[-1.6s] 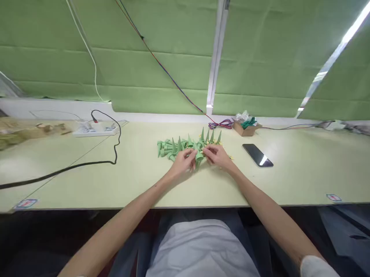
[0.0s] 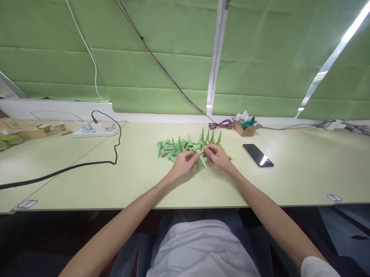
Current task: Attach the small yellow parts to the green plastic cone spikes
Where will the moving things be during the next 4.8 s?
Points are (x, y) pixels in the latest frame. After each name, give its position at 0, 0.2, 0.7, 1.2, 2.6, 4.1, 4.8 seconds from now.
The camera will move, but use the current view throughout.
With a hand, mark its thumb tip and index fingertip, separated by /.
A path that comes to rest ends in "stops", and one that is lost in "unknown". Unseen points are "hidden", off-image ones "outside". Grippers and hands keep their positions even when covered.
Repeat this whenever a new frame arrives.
left hand: (201, 153)/(197, 163) (203, 157)/(197, 162) (202, 156)/(196, 162) (194, 146)/(197, 162) (197, 148)/(196, 159) (202, 156)/(198, 151) (192, 144)/(198, 162)

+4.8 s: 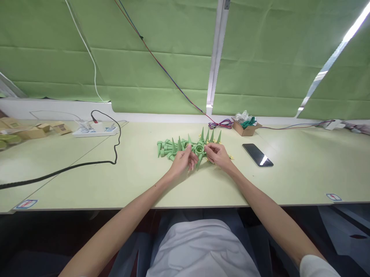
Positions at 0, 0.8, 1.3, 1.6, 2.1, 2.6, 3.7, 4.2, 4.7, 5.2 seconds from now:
left hand: (192, 143)/(198, 162) (200, 151)/(197, 160) (202, 156)/(198, 156) (201, 156)/(198, 155) (198, 150)/(197, 162) (202, 154)/(199, 164) (196, 147)/(199, 163) (202, 155)/(198, 160) (204, 159)/(200, 160) (201, 154)/(196, 159)

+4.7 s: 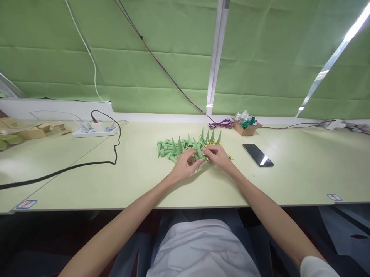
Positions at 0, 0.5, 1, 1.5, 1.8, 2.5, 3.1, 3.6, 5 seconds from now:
left hand: (204, 159)/(200, 160) (201, 154)/(197, 159) (200, 157)/(198, 158) (199, 150)/(198, 160) (200, 152)/(197, 161) (203, 158)/(198, 156) (200, 152)/(198, 155) (197, 147)/(198, 165) (205, 161)/(198, 160)

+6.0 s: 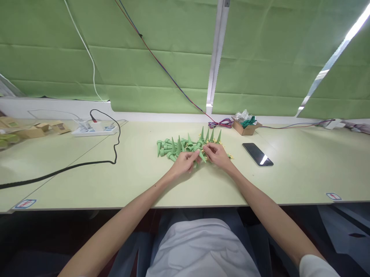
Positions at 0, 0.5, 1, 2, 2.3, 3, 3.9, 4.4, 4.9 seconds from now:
left hand: (200, 150)/(200, 165) (205, 159)/(196, 161) (203, 157)/(196, 155) (202, 154)/(197, 164) (203, 158)/(197, 163) (199, 156)/(199, 156) (201, 152)/(197, 160) (204, 158)/(199, 152) (199, 149)/(197, 159)

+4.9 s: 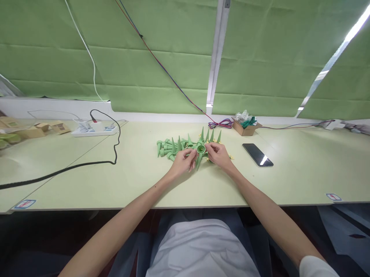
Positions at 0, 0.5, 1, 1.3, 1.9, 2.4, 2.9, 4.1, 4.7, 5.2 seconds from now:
left hand: (199, 149)/(197, 159) (200, 149)/(198, 159) (204, 159)/(199, 160) (204, 159)/(200, 157) (199, 151)/(196, 158) (200, 149)/(197, 162) (203, 156)/(197, 160) (200, 151)/(200, 160) (202, 159)/(198, 161) (200, 153)/(196, 161)
right hand: (205, 144)/(207, 153) (202, 148)/(205, 155) (202, 149)/(211, 158) (202, 148)/(212, 158) (204, 145)/(206, 153) (203, 147)/(205, 154) (203, 147)/(208, 156) (201, 150)/(206, 156) (199, 151)/(209, 162) (204, 146)/(207, 158)

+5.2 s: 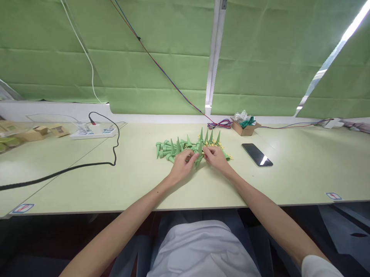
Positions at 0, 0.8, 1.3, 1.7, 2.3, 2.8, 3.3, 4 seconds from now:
left hand: (199, 154)/(195, 162) (199, 155)/(196, 170) (201, 161)/(193, 167) (201, 159)/(192, 164) (195, 148)/(200, 165) (198, 151)/(197, 165) (201, 157)/(196, 165) (200, 161)/(198, 165)
right hand: (203, 147)/(207, 159) (199, 149)/(208, 159) (200, 149)/(207, 161) (200, 148)/(207, 160) (202, 148)/(207, 158) (200, 150)/(207, 160) (199, 151)/(209, 160) (200, 154)/(209, 161)

